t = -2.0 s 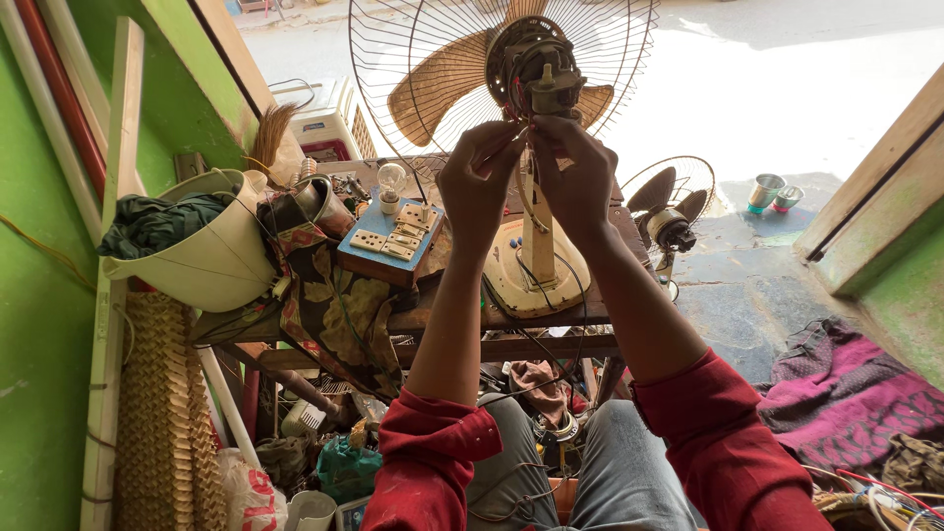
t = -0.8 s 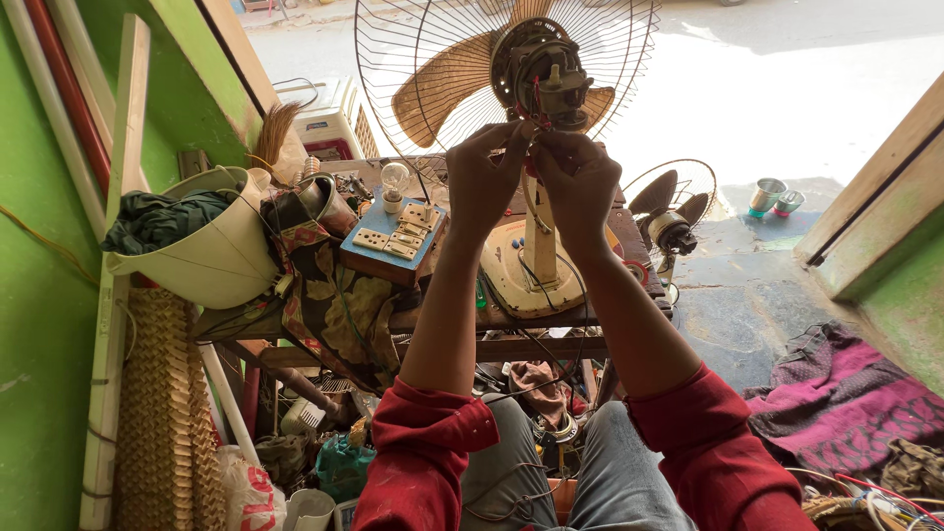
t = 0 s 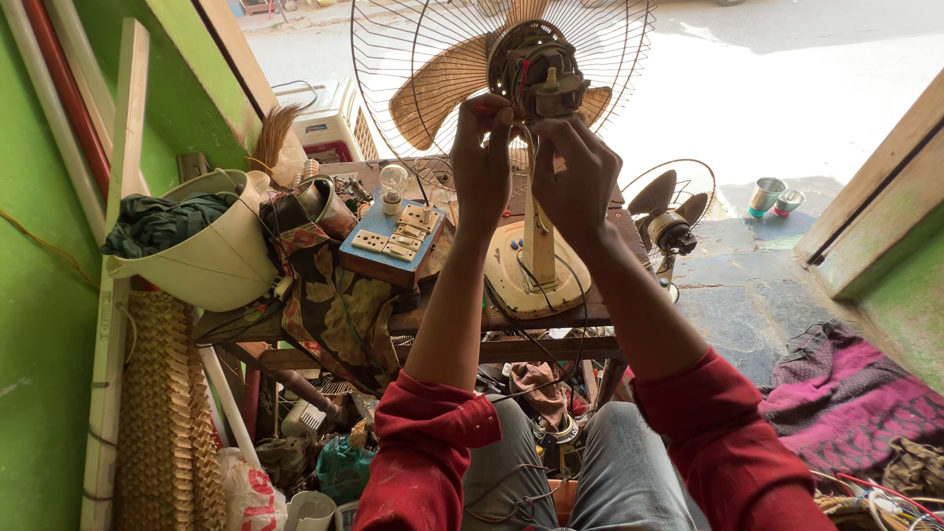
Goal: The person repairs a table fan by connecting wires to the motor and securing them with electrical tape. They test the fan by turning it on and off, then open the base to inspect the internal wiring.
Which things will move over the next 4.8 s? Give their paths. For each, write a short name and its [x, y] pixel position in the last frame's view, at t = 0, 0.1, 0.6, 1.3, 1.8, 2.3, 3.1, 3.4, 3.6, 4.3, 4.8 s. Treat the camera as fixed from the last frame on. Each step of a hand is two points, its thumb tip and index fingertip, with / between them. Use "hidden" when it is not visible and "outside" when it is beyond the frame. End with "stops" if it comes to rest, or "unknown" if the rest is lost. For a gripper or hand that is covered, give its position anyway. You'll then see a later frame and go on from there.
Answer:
fan motor wire bundle: [519, 125] [520, 122] [520, 113] [520, 118] [519, 129] [528, 129] [535, 122] [547, 121] [542, 122] [542, 117] [528, 118]
left hand: [508, 112]/[507, 105] [506, 116]/[502, 97] [534, 126]/[511, 97] [522, 129]/[478, 83] [517, 137]/[515, 126] [526, 138]/[524, 127] [531, 122]/[532, 129] [549, 124]/[548, 130] [545, 124]/[544, 126] [552, 124]/[539, 110] [532, 107]/[517, 107]
right hand: [546, 131]/[540, 131] [540, 120]/[536, 122] [527, 105]/[542, 92] [522, 139]/[550, 105] [528, 136]/[555, 93] [535, 123]/[559, 99] [594, 113]/[599, 114] [575, 122]/[578, 117] [571, 127]/[579, 114] [564, 137]/[578, 121] [562, 158]/[588, 125]

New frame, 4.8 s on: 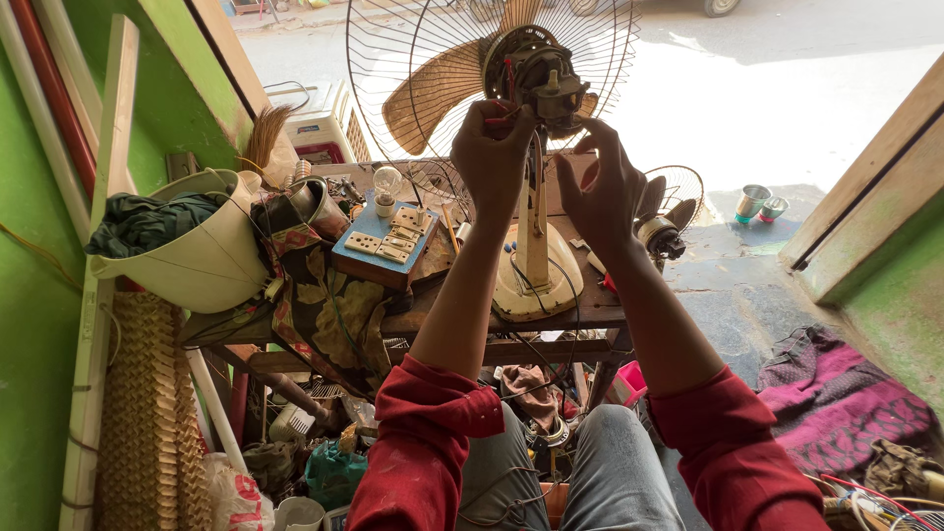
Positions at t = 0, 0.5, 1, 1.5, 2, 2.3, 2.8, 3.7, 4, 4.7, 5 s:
cream table fan: [535, 159] [535, 159] [525, 162] [538, 150] [538, 154] [533, 147] [547, 166] [568, 190] [570, 194] [578, 201] [577, 202]
fan motor wire bundle: [527, 118] [512, 99] [512, 99] [512, 99] [512, 99] [512, 99] [512, 99] hidden hidden hidden hidden
left hand: [528, 107]/[514, 106] [496, 271]/[487, 266] [502, 315]/[489, 303] [518, 306]/[510, 268] [534, 289]/[526, 264] [534, 284]/[519, 251] [557, 270]/[536, 236] [548, 234]/[553, 224] [555, 256]/[550, 222] [495, 238]/[510, 230] [498, 239]/[510, 236]
right hand: [558, 158]/[584, 125] [530, 247]/[555, 215] [521, 222]/[533, 198] [542, 215]/[551, 203] [545, 206]/[552, 195] [543, 194]/[548, 190] [557, 199]/[549, 203] [570, 210]/[559, 226] [572, 212]/[569, 228] [618, 284]/[628, 263] [612, 296]/[623, 270]

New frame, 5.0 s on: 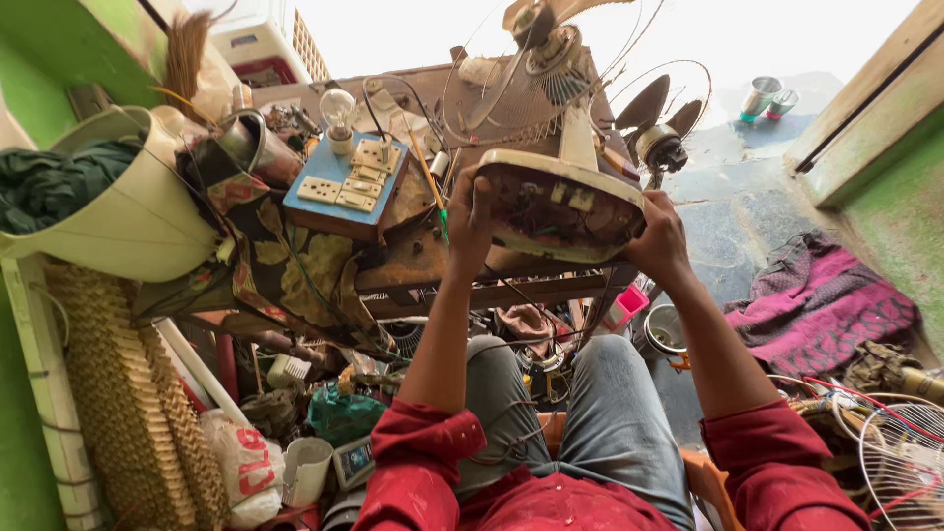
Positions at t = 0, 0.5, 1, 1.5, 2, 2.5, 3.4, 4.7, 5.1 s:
red electrical tape roll: hidden [688, 164] [652, 129] [647, 132] [645, 129] [635, 132] [549, 189] hidden [524, 313]
small translucent plastic box: [481, 71] [481, 71] [481, 71] [481, 71] [465, 68] [485, 6] [362, 237] [464, 288] [392, 250]
left hand: [484, 178]/[497, 171] [421, 101]/[449, 99] [429, 88]/[434, 83] [453, 113]/[460, 80] [441, 86]/[439, 75] [476, 54]/[463, 32] [374, 246]/[353, 231] [471, 303]/[453, 269] [406, 257]/[372, 244]
right hand: [613, 231]/[626, 200] [664, 177]/[679, 176] [640, 155]/[650, 149] [640, 166]/[648, 173] [635, 158]/[644, 166] [627, 150]/[641, 140] [533, 208]/[551, 199] [484, 308]/[484, 265] [498, 303]/[502, 287]

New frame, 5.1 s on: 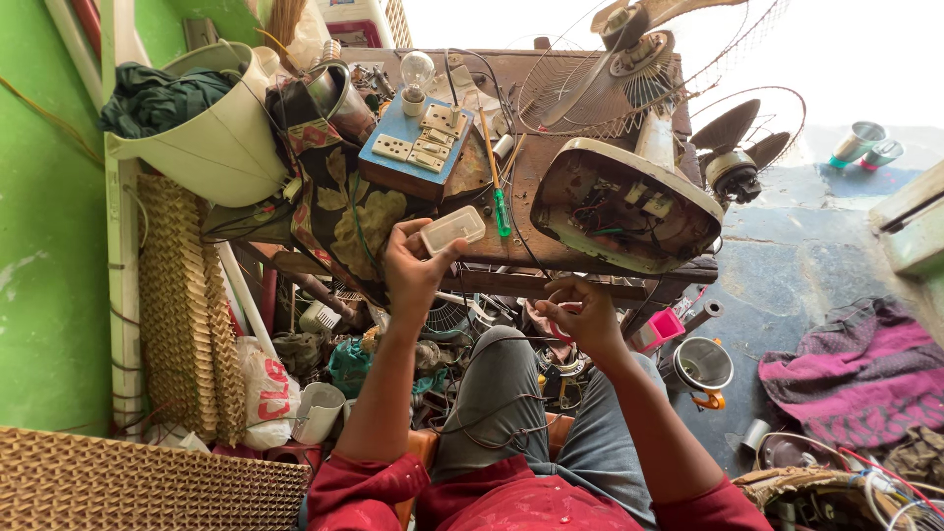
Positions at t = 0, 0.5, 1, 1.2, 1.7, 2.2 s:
red electrical tape roll: [563, 320] [556, 337] [555, 343] [568, 335] [617, 317] [608, 337]
small translucent plastic box: [453, 230] [466, 218] [465, 225] [467, 222] [476, 221] [476, 221]
left hand: [461, 241]/[431, 221] [476, 232]/[442, 215] [466, 240]/[456, 219] [472, 242]/[460, 223] [608, 339]/[600, 301] [599, 330]/[595, 322]
right hand: [539, 305]/[546, 290] [550, 332]/[551, 319] [546, 343]/[548, 325] [563, 343]/[565, 320] [623, 342]/[629, 327] [599, 355]/[607, 350]

